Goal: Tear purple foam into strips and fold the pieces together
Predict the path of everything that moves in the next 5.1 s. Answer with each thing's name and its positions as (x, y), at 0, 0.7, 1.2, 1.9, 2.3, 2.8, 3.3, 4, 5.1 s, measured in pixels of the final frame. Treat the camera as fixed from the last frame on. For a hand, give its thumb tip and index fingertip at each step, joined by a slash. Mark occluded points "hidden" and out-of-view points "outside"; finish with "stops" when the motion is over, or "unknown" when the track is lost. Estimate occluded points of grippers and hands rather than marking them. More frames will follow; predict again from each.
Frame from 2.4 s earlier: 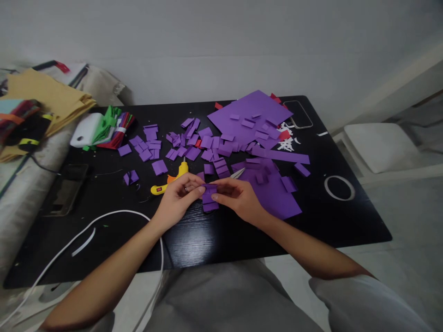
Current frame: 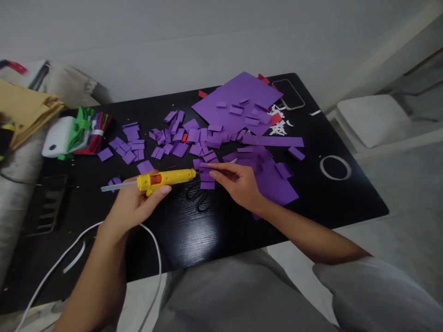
folded purple foam strip assembly: (207, 173) (206, 174) (207, 172) (210, 172) (206, 181) (201, 189) (201, 189) (201, 193) (200, 188)
left hand: (169, 186)/(167, 189) (173, 189)/(169, 194) (166, 186)/(163, 188) (161, 183)/(158, 174) (161, 182)/(163, 171) (199, 185)/(190, 194) (201, 185)/(190, 195) (202, 189)/(193, 194) (199, 185)/(193, 189)
right hand: (209, 173)/(205, 165) (211, 173)/(202, 167) (213, 168)/(207, 164) (215, 163)/(212, 162) (206, 180)/(210, 174) (199, 191)/(207, 178) (201, 185)/(204, 183) (197, 191)/(209, 198) (200, 195)/(206, 176)

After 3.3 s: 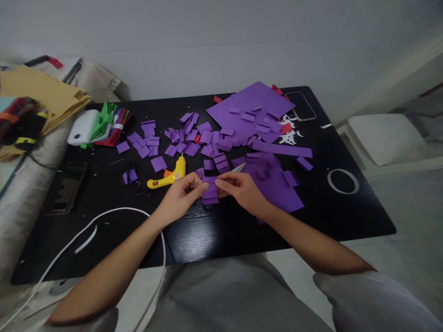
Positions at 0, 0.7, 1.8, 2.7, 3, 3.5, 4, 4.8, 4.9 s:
yellow hot glue gun: (173, 175) (173, 175) (173, 175) (173, 175) (173, 175) (176, 174) (178, 175) (181, 181) (183, 181)
folded purple foam strip assembly: (210, 188) (210, 191) (210, 187) (212, 187) (212, 188) (217, 177) (224, 171) stops
left hand: (211, 184)/(200, 192) (212, 188)/(203, 192) (210, 184)/(203, 187) (209, 186)/(204, 179) (209, 186)/(210, 186) (181, 175)/(188, 169) (171, 183)/(173, 172) (187, 188)/(183, 188) (188, 188)/(182, 190)
right hand: (212, 183)/(214, 183) (207, 188)/(218, 197) (209, 193)/(216, 176) (212, 190)/(212, 183) (213, 189)/(212, 186) (217, 181)/(218, 178) (221, 174)/(225, 170) (222, 174)/(220, 169) (221, 175)/(220, 170)

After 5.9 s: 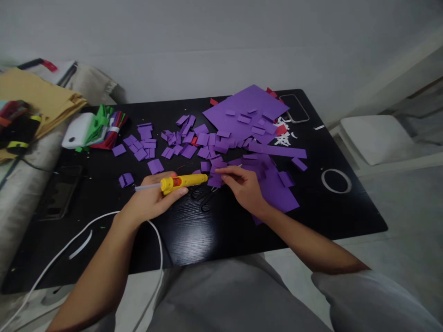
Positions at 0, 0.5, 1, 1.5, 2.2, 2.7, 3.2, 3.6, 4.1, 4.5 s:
yellow hot glue gun: (181, 182) (185, 185) (189, 186) (184, 183) (188, 186) (192, 188) (177, 180) (173, 181) (172, 183) (171, 184)
folded purple foam strip assembly: (216, 176) (216, 176) (216, 177) (219, 171) (219, 172) (218, 171) (221, 167) (233, 156) (238, 153) (244, 148)
left hand: (186, 188)/(175, 192) (190, 190)/(179, 196) (194, 190)/(179, 197) (188, 188)/(178, 193) (192, 192)/(181, 197) (195, 193)/(182, 199) (181, 186)/(179, 181) (163, 188)/(165, 177) (186, 173)/(189, 171) (218, 164)/(223, 163)
right hand: (222, 175)/(214, 172) (223, 175)/(213, 172) (223, 176)/(211, 171) (225, 171)/(216, 166) (224, 172)/(215, 167) (224, 173)/(214, 168) (229, 168)/(220, 163) (238, 159)/(237, 150) (245, 154)/(250, 141) (250, 149)/(255, 138)

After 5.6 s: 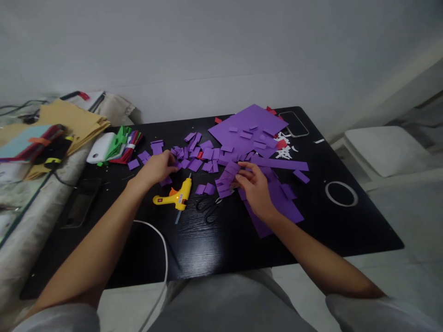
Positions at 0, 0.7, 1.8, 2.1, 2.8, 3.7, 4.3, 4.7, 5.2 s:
folded purple foam strip assembly: (230, 173) (220, 182) (217, 186) (217, 186) (217, 187) (219, 194) stops
small purple foam piece: (176, 167) (210, 193) (214, 194) (214, 194) (215, 194) (210, 195) stops
left hand: (176, 169)/(174, 165) (210, 190)/(203, 189) (214, 189)/(206, 188) (213, 190)/(205, 188) (211, 190)/(210, 188) (210, 198)/(210, 190) (214, 199)/(212, 190) (214, 197)/(211, 197) (216, 202)/(213, 187)
right hand: (235, 175)/(239, 165) (224, 186)/(227, 174) (220, 192)/(224, 178) (217, 195)/(224, 177) (218, 194)/(225, 177) (215, 201)/(219, 192) (215, 198)/(216, 195) (213, 201)/(215, 197) (215, 198)/(218, 193)

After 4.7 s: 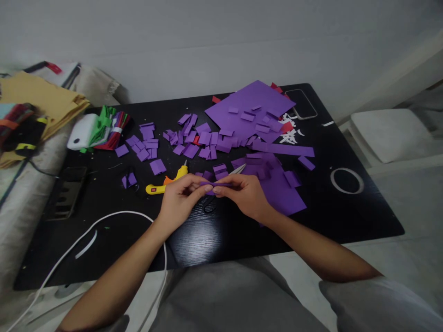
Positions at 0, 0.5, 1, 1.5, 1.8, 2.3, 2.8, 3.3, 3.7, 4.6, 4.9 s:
folded purple foam strip assembly: (215, 185) (217, 185) (216, 188) (218, 188) (218, 188) (218, 187) (216, 188) (206, 194) (204, 204) (206, 215) (193, 221)
left hand: (212, 186)/(209, 186) (215, 192)/(211, 175) (214, 198)/(213, 179) (213, 198)/(212, 177) (209, 190)/(208, 192) (210, 193)/(203, 198) (208, 190)/(208, 191) (207, 195)/(207, 193) (200, 201)/(202, 202) (204, 207)/(202, 215) (190, 214)/(189, 220)
right hand: (211, 191)/(213, 186) (213, 187)/(216, 182) (210, 193)/(214, 185) (212, 197)/(215, 186) (212, 195)/(215, 185) (213, 192)/(214, 185) (214, 188)/(218, 186) (208, 190)/(212, 191) (201, 199)/(206, 200) (203, 211)/(208, 211) (191, 217)/(195, 218)

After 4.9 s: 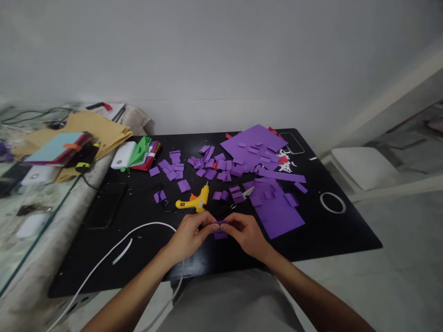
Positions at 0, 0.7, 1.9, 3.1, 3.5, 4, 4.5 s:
folded purple foam strip assembly: (220, 230) (221, 234) (228, 235) (231, 241) (231, 245) (236, 254) (236, 254)
left hand: (218, 224)/(215, 230) (223, 231)/(213, 240) (227, 234)/(220, 243) (228, 231)/(224, 238) (223, 239)/(223, 247) (212, 240)/(209, 248) (237, 245)/(234, 239)
right hand: (220, 226)/(221, 228) (222, 233)/(225, 234) (229, 234)/(232, 238) (233, 233)/(234, 237) (231, 239)/(232, 243) (233, 246)/(236, 251) (231, 245)/(231, 249)

